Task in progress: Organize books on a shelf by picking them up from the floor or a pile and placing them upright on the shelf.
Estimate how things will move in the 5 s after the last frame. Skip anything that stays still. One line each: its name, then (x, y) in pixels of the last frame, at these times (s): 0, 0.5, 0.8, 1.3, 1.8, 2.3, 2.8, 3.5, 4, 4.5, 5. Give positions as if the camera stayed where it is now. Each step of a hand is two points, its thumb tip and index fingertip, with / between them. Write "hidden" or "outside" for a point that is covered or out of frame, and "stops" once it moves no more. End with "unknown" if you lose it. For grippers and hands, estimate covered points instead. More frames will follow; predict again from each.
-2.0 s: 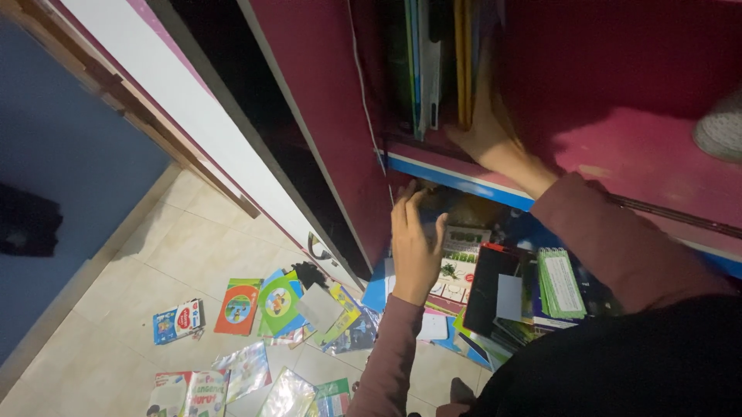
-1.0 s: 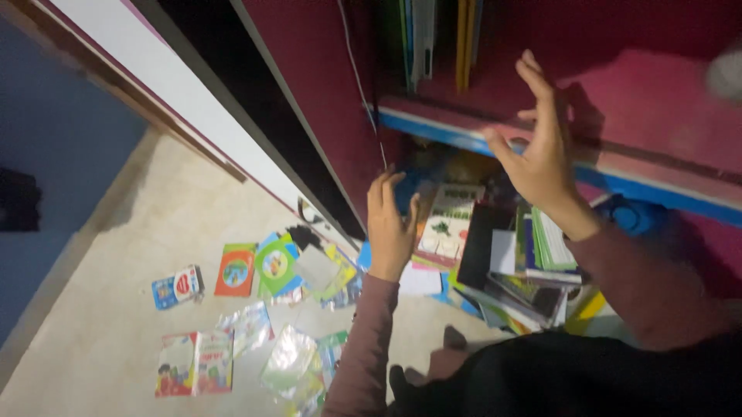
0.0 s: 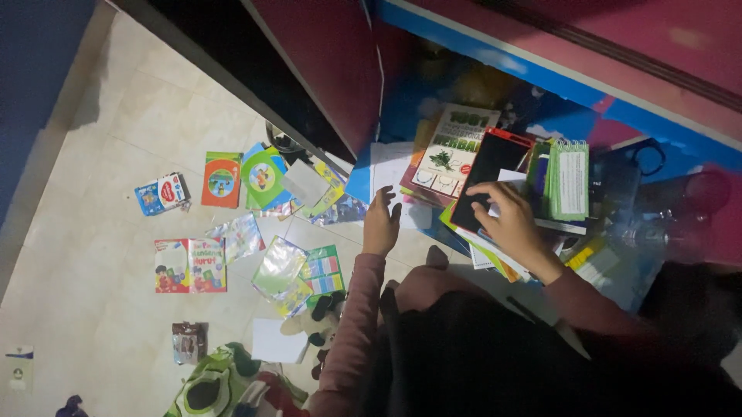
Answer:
orange and red cartoon book: hidden hidden hidden (411, 182) (415, 175) (421, 176) (423, 170) (425, 184) stops
thin lime green book: hidden hidden hidden (393, 212) (396, 183) (401, 189) (404, 176) (403, 171) (396, 179) stops
green spiral notepad and purple book bundle: (566, 181) (566, 181) (566, 181) (566, 181) (566, 181) (566, 181) (566, 181) (566, 181) (566, 181) (623, 184) (663, 181)
left hand: (399, 205)/(391, 188) (408, 201)/(398, 195) (413, 200)/(407, 200) (389, 216)/(380, 211) (386, 219)/(377, 221) (376, 222)/(370, 210) (392, 212)/(385, 193) (393, 198)/(387, 183) (415, 212)/(397, 186) (471, 220)/(467, 200) (520, 232)/(497, 193)
right hand: (473, 206)/(469, 193) (451, 207)/(449, 198) (440, 208)/(439, 199) (424, 209)/(421, 198) (386, 205)/(375, 190) (399, 209)/(388, 192) (400, 214)/(389, 191) (473, 218)/(448, 206) (486, 213)/(487, 194) (594, 203)/(638, 181) (627, 191)/(672, 179)

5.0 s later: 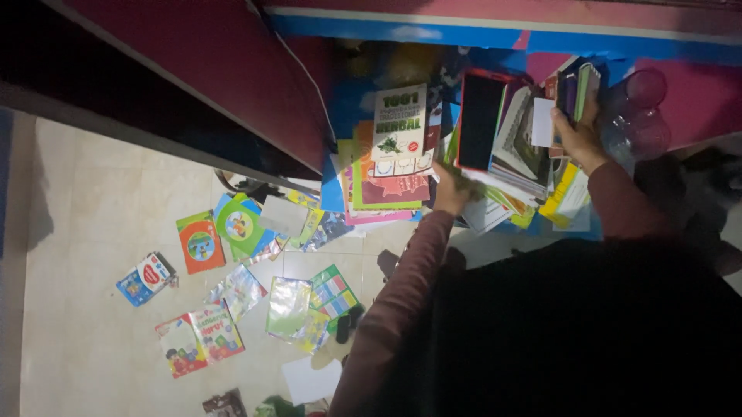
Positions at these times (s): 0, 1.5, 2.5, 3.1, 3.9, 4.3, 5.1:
blue university book: hidden hidden hidden (431, 207) (436, 195) (435, 198) (441, 246)
red-framed black writing tablet: (480, 120) (471, 114) (471, 109) (478, 107) (473, 108) (476, 110) (468, 109)
stack of books with ornate black cover: (524, 137) (518, 133) (516, 123) (523, 125) (519, 125) (522, 126) (516, 123)
left hand: (477, 189)/(444, 160) (458, 238)/(439, 223) (463, 212)/(444, 201) (460, 211)/(459, 196) (448, 198)/(444, 202) (450, 200)/(435, 201) (430, 271)/(423, 277)
right hand: (554, 115)/(591, 89) (462, 221)/(452, 213) (458, 204)/(433, 200) (464, 203)/(442, 195) (458, 207)/(440, 194) (460, 209)/(444, 198) (440, 212)/(423, 200)

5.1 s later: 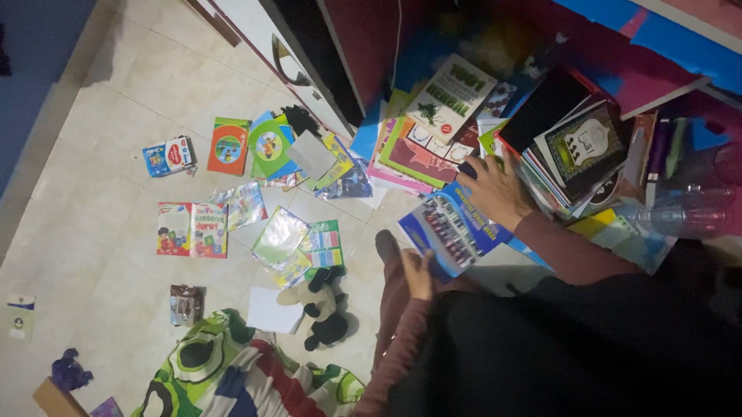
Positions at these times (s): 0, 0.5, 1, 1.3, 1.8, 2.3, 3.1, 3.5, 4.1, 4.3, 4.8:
blue university book: (456, 228) (394, 233) (414, 205) (450, 195) (503, 144) outside outside outside outside outside outside
left hand: (430, 251)/(420, 254) (363, 271)/(353, 270) (385, 249)/(361, 244) (412, 243)/(389, 216) (466, 192)/(446, 149) outside outside outside outside outside outside
right hand: (470, 195)/(459, 176) (465, 198)/(455, 177) (464, 212)/(435, 200) (478, 195)/(471, 186) (544, 131)/(531, 108) outside outside outside outside outside outside

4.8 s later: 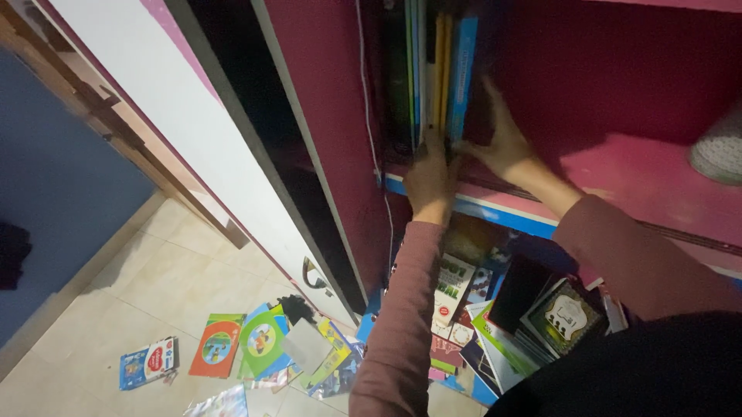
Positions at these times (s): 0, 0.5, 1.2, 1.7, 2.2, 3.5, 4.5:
blue university book: (465, 79) (469, 80) (471, 83) (471, 85) (504, 87) stops
maroon and pale blue jewelry book: (456, 330) (456, 330) (456, 330) (456, 330) (456, 330) (420, 311) (409, 304)
bunch of thin yellow books: (443, 72) (448, 78) (450, 84) (444, 101) stops
left hand: (459, 156)/(426, 121) (451, 165)/(432, 146) (447, 168)/(433, 155) (443, 179)/(426, 167) (409, 234)/(396, 233) (400, 340)/(401, 327) (383, 302)/(398, 310)
right hand: (454, 148)/(486, 72) (452, 141)/(498, 65) (450, 146)/(505, 66) (454, 149)/(510, 68) (468, 164)/(518, 91) (427, 335)/(420, 317) (414, 330)/(405, 314)

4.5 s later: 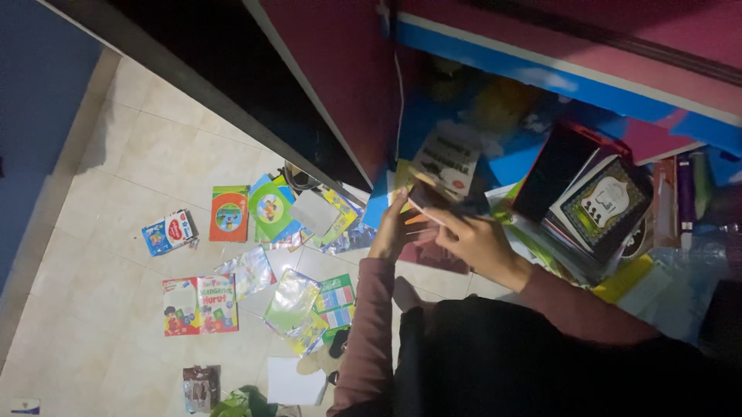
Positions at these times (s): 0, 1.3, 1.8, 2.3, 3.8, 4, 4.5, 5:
maroon and pale blue jewelry book: (434, 197) (525, 232) outside outside outside outside outside outside
left hand: (400, 193)/(416, 196) (469, 298)/(452, 269) (653, 185)/(626, 145) (700, 7)/outside outside outside outside outside
right hand: (440, 225)/(430, 210) (556, 204)/(551, 172) outside outside outside outside outside outside

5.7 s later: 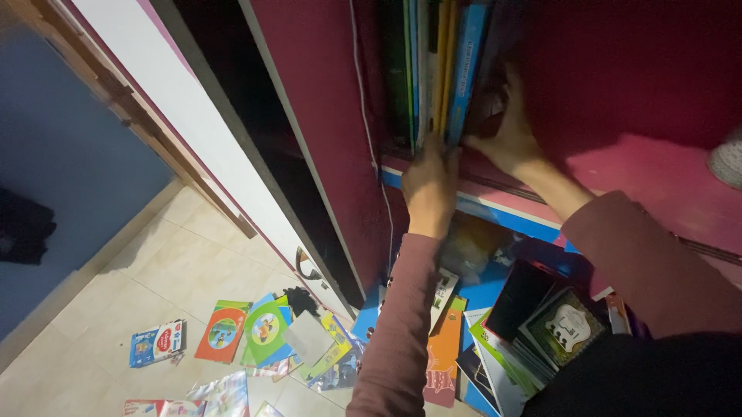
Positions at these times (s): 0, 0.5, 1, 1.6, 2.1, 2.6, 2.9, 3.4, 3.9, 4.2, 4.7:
maroon and pale blue jewelry book: (495, 72) (488, 67) (494, 64) (504, 76) (503, 101) hidden hidden hidden hidden hidden hidden
white 1001 Herbal book: (443, 295) (443, 295) (443, 295) (443, 295) (443, 295) (443, 295) (443, 295) (443, 295) (398, 274) (420, 279) (441, 294)
orange and red cartoon book: (445, 354) (445, 354) (445, 354) (445, 354) (445, 354) (445, 354) (445, 354) (445, 354) (347, 300) (353, 299) (366, 305)
thin lime green book: hidden hidden hidden hidden hidden hidden hidden (377, 322) (378, 299) (393, 291) hidden
left hand: (454, 151)/(436, 139) (451, 155)/(435, 134) (448, 160)/(437, 134) (444, 158)/(435, 149) (430, 187)/(427, 176) (391, 247)/(391, 243) (374, 296)/(374, 289) (365, 343)/(365, 336) (386, 352)/(373, 325) (378, 342)/(369, 327) (394, 347)/(387, 340)
right hand: (463, 140)/(509, 65) (456, 145)/(483, 67) (459, 149)/(491, 65) (468, 139)/(512, 60) (482, 160)/(515, 96) (487, 243)/(480, 241) (450, 290)/(444, 288) (396, 325)/(395, 304) (392, 319)/(390, 298) (402, 318)/(407, 301) (395, 338)/(406, 329)

